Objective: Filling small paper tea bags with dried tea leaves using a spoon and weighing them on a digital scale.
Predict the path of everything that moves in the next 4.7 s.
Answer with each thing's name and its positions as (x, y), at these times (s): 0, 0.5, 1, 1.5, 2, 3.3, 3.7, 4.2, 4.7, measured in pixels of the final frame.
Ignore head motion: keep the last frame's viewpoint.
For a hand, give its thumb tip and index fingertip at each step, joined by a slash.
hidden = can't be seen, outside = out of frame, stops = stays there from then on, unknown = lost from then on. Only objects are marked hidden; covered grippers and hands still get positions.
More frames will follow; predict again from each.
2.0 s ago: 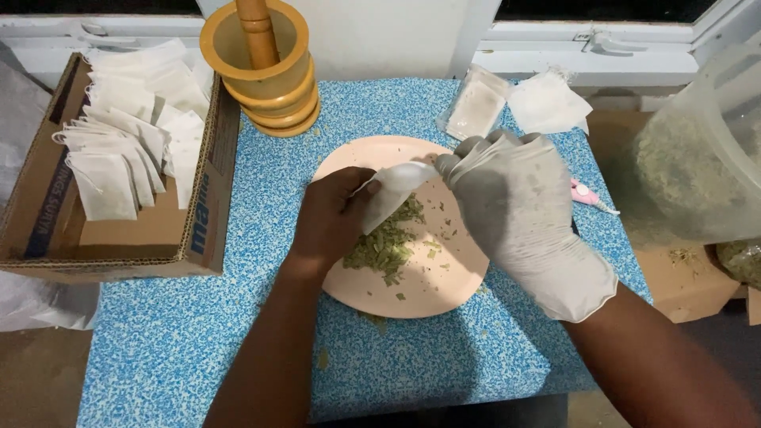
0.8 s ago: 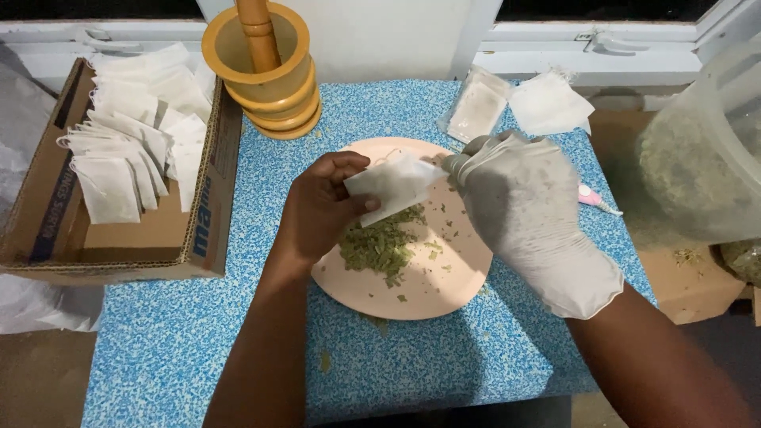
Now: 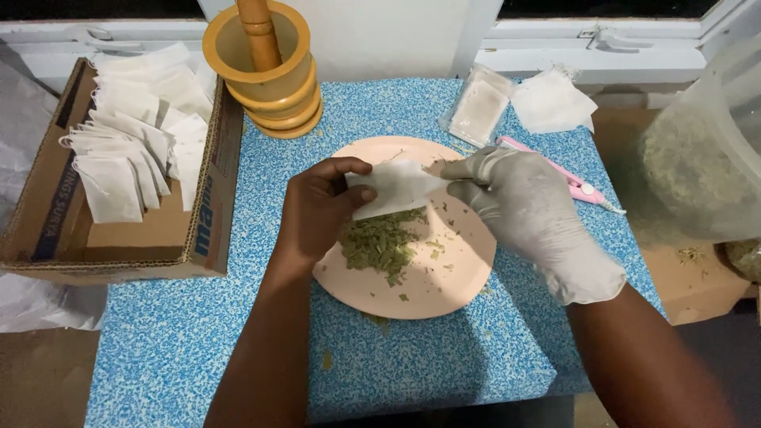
white paper tea bag: (388, 189) (387, 189) (389, 191) (380, 189) (376, 187) (349, 169) (327, 155) (348, 159) (390, 173)
white plastic spoon: (439, 182) (440, 182) (434, 185) (429, 188) (430, 186) (438, 181) (406, 198) (405, 224) (410, 221)
left hand: (365, 184)/(368, 171) (363, 183)/(366, 170) (366, 185)/(368, 171) (362, 184)/(362, 167) (360, 183)/(358, 164) (338, 170)/(330, 150) (311, 152)/(308, 131) (324, 155)/(334, 151) (367, 162)/(377, 148)
right hand: (452, 189)/(439, 175) (453, 187)/(442, 178) (449, 194)/(440, 180) (446, 196)/(436, 181) (446, 196)/(438, 180) (451, 196)/(451, 177) (430, 207)/(424, 194) (413, 224)/(414, 203) (410, 170)/(415, 161)

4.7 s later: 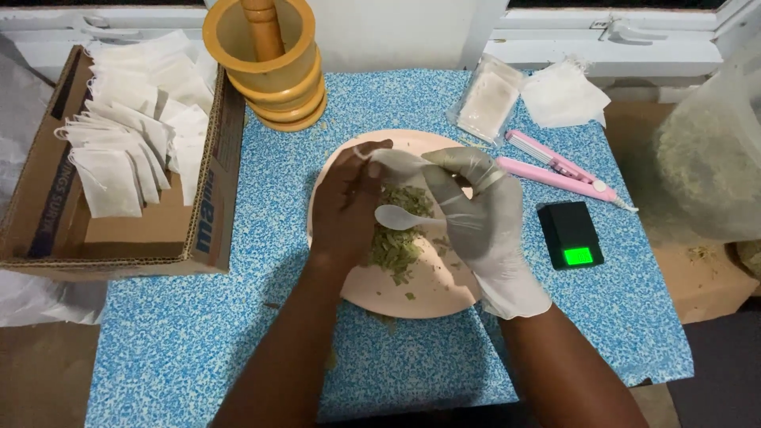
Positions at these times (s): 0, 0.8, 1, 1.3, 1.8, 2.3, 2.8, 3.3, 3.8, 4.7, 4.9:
left hand: (375, 158)/(385, 142) (393, 167)/(393, 163) (370, 163)/(363, 132) (363, 161)/(361, 140) (396, 180)/(399, 164) (362, 159)/(366, 144) (398, 180)/(393, 165) (397, 177)/(390, 159) (383, 178)/(386, 155) (405, 189)/(388, 150) (403, 186)/(388, 142)
right hand: (420, 166)/(426, 157) (418, 180)/(421, 173) (426, 177)/(428, 172) (428, 176)/(428, 172) (420, 176)/(419, 170) (425, 177)/(426, 171) (408, 174)/(409, 169) (403, 183)/(406, 174) (406, 184)/(410, 174) (399, 190)/(406, 176) (406, 190)/(413, 172)

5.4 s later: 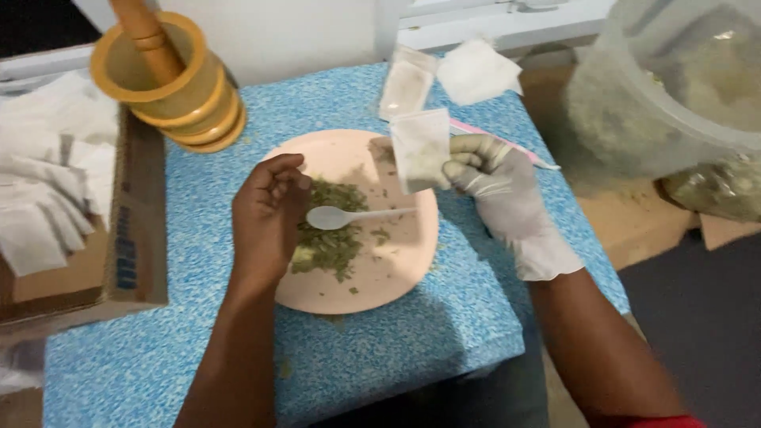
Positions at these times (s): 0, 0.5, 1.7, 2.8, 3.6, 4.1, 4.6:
white paper tea bag: (421, 151) (507, 168) (373, 213) (355, 200) (376, 211) (501, 174) (508, 179)
left hand: (298, 181)/(299, 158) (307, 182)/(305, 160) (377, 205)/(372, 212) (354, 201)/(352, 183) (390, 216)/(377, 211) (366, 212)/(365, 185) (369, 212)/(366, 187)
right hand: (442, 168)/(445, 149) (530, 184)/(532, 165) (440, 217)/(432, 200) (553, 214)/(534, 204) (398, 214)/(402, 194) (517, 183)/(528, 154) (523, 182)/(530, 159)

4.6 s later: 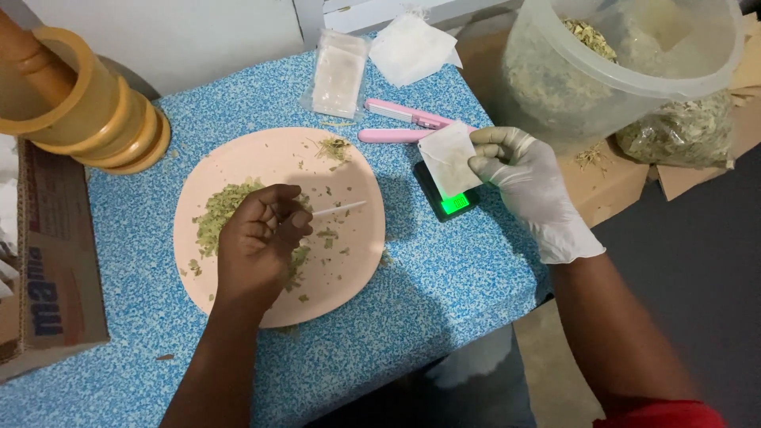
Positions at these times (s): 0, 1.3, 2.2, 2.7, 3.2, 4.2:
white paper tea bag: (452, 159) (442, 172) (442, 172) (442, 172) (443, 172) (387, 167)
left hand: (302, 216)/(296, 189) (302, 216)/(296, 191) (301, 217)/(296, 193) (302, 218)/(297, 194) (298, 218)/(291, 191) (287, 209)/(285, 188)
right hand: (465, 161)/(470, 137) (477, 159)/(478, 146) (476, 157)/(479, 145) (476, 158)/(479, 146) (448, 148)/(448, 135) (396, 143)/(391, 128)

